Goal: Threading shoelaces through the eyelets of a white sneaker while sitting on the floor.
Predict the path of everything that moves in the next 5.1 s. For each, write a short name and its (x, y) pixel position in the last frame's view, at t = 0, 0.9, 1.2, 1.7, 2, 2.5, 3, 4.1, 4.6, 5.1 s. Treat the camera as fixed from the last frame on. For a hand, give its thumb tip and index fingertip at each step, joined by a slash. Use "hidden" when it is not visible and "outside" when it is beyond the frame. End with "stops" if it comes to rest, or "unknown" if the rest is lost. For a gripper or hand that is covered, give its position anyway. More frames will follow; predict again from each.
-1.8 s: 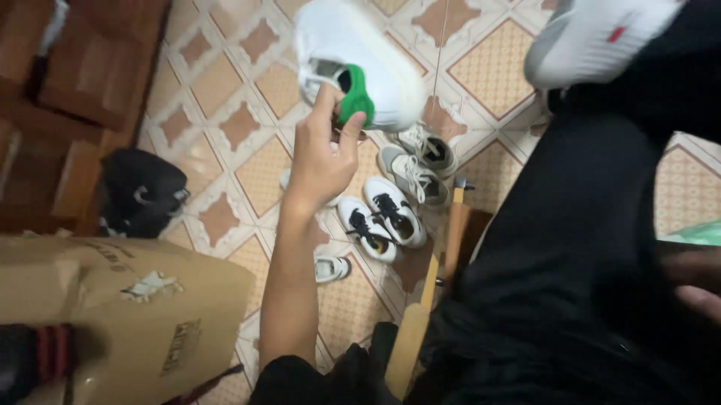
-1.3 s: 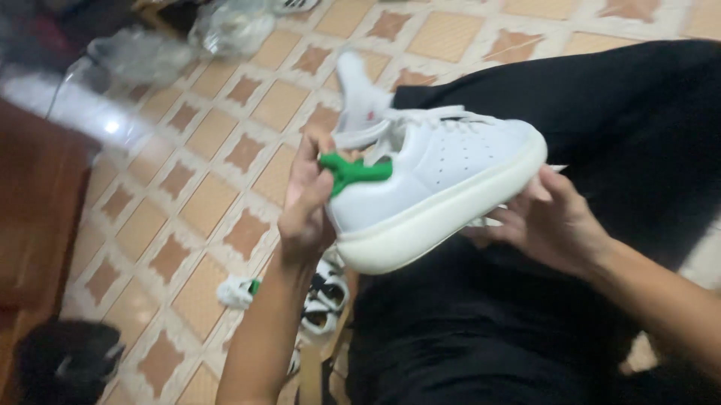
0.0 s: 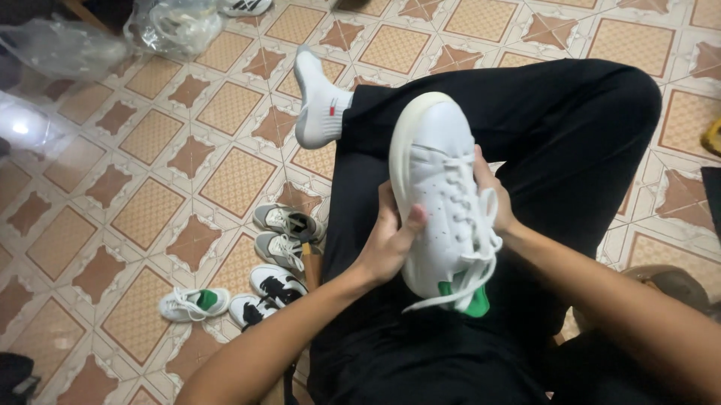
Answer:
white sneaker with green heel and white laces: (439, 200) (378, 164) (360, 147) (382, 148) (400, 144) (396, 144) (396, 152) (404, 146) (444, 140) (446, 148)
left hand: (422, 205)/(416, 179) (342, 161)/(338, 140) (366, 171)/(346, 140) (402, 195)/(386, 152) (394, 199)/(385, 156) (359, 169)/(357, 136) (408, 192)/(375, 156) (364, 165)/(331, 138) (382, 158)/(363, 159) (366, 150)/(372, 171)
right hand: (455, 181)/(469, 141) (467, 176)/(448, 175) (458, 187)/(445, 152) (460, 194)/(445, 173) (482, 173)/(461, 161) (465, 201)/(464, 151) (444, 209)/(446, 168) (481, 168)/(449, 176) (504, 130)/(497, 130) (523, 126)/(499, 116)

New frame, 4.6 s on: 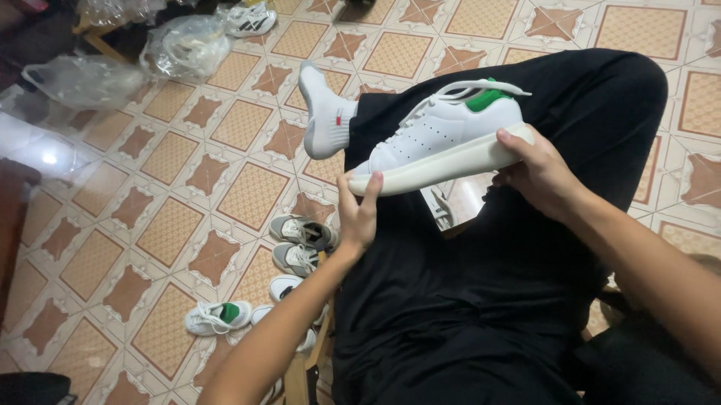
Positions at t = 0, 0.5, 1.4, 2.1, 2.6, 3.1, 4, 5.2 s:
white sneaker with green heel and white laces: (442, 144) (445, 152) (436, 152) (442, 144) (437, 151) (437, 149) (432, 165) (387, 200)
left hand: (383, 169)/(366, 173) (366, 164)/(376, 184) (357, 159)/(397, 192) (375, 186)/(360, 155) (383, 192)/(362, 154) (383, 195)/(377, 182) (374, 197)/(371, 191) (370, 242)/(365, 210)
right hand: (499, 127)/(493, 128) (518, 121)/(494, 114) (500, 142)/(477, 140) (466, 174)/(489, 132) (459, 175)/(492, 141) (458, 169)/(492, 142) (464, 182)/(482, 154) (426, 269)/(423, 217)

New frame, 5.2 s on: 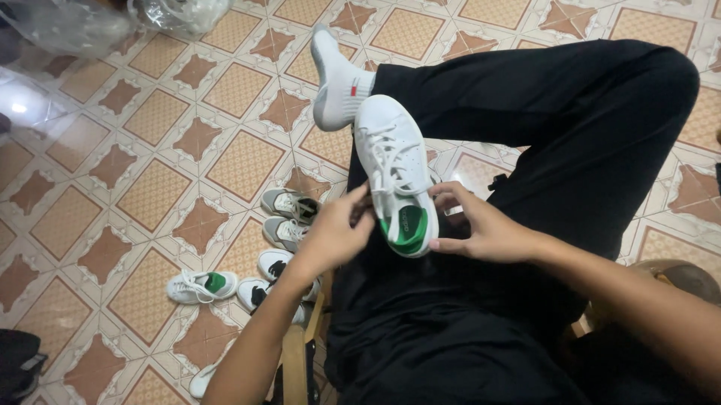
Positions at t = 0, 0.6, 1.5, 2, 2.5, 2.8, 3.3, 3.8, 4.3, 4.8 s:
left hand: (375, 215)/(372, 183) (395, 205)/(391, 177) (396, 201)/(404, 191) (393, 201)/(401, 192) (393, 204)/(395, 185) (383, 203)/(385, 183) (387, 207)/(385, 195) (400, 216)/(386, 228) (246, 186)/(275, 207) (284, 186)/(283, 186)
right hand: (428, 247)/(429, 195) (430, 247)/(434, 192) (444, 171)/(433, 147) (435, 177)/(432, 175) (473, 142)/(473, 141) (598, 77)/(610, 67) (539, 114)/(549, 87) (435, 197)/(422, 187) (430, 196)/(431, 192) (457, 156)/(457, 191)

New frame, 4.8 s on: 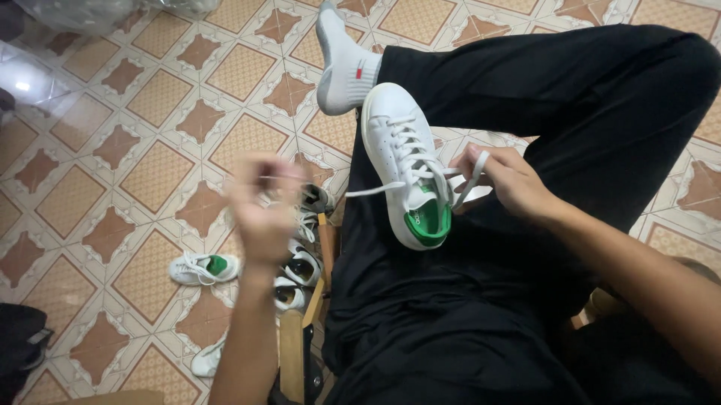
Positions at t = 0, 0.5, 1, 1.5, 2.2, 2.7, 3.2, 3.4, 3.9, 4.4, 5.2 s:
white sneaker with green heel and white laces: (407, 165) (409, 164) (407, 165) (406, 165) (406, 166) (411, 174) (411, 174) (411, 175) (413, 177) (412, 178) (410, 188)
left hand: (293, 165)/(293, 166) (415, 183)/(420, 163) (405, 181)/(409, 169) (420, 180)/(412, 171) (425, 178)/(413, 176) (420, 199)/(403, 191) (428, 183)/(429, 191) (427, 182)/(427, 190) (419, 177)/(417, 188) (421, 194)/(429, 178) (423, 197)/(416, 192)
right hand: (470, 144)/(468, 180) (554, 98)/(503, 156) outside outside/(714, 36) (435, 189)/(452, 189) (433, 200)/(448, 206) (437, 200)/(452, 202) (437, 198)/(453, 201) (440, 197)/(454, 201) (442, 200)/(459, 205) (439, 208)/(457, 214)

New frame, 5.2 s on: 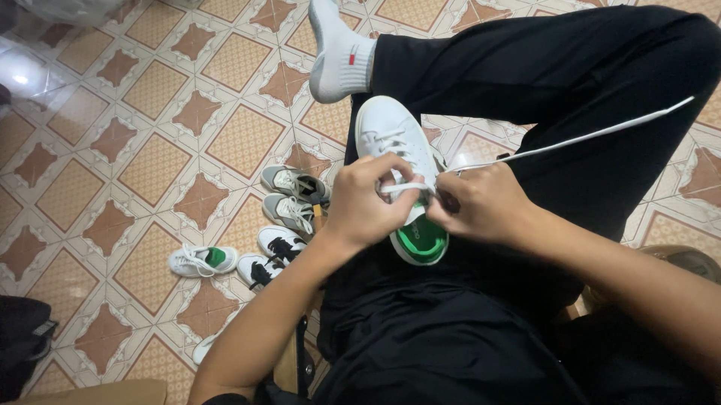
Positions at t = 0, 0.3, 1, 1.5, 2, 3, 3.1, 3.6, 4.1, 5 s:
white sneaker with green heel and white laces: (402, 178) (400, 181) (396, 178) (395, 177) (404, 176) (411, 176) (410, 176) (416, 173) (411, 174) (448, 192)
left hand: (415, 187)/(407, 182) (384, 150)/(380, 162) (402, 188)/(395, 203) (396, 197)/(388, 223) (374, 202)/(364, 227) (342, 265)/(342, 271) (336, 272)/(336, 285) (290, 186)/(297, 198) (268, 139)/(251, 141) (433, 219)/(410, 226)
right hand: (434, 197)/(452, 203) (432, 191)/(454, 198) (432, 196)/(452, 200) (435, 189)/(455, 192) (444, 181)/(461, 182) (454, 176)/(454, 155) (453, 180)/(451, 164) (456, 168)/(455, 145) (446, 180)/(447, 176) (461, 181)/(472, 190)

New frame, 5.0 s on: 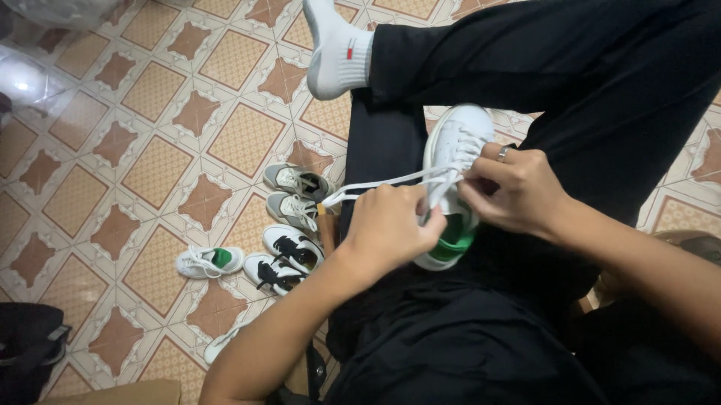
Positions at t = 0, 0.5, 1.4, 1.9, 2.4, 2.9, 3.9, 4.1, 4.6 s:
white sneaker with green heel and white laces: (453, 186) (446, 191) (441, 191) (439, 195) (444, 200) (444, 198) (421, 207) stops
left hand: (438, 213)/(415, 221) (421, 213)/(403, 233) (422, 226)/(402, 241) (400, 221)/(389, 227) (407, 221)/(388, 227) (416, 223)/(411, 208) (383, 208)/(404, 171) (390, 214)/(407, 180) (407, 215)/(415, 196)
right hand: (467, 174)/(478, 184) (464, 169)/(458, 163) (462, 194)/(462, 204) (454, 207)/(455, 228) (465, 244)/(473, 251) (450, 210)/(464, 244) (468, 268)/(505, 292) (446, 221)/(477, 254) (435, 223)/(439, 229)

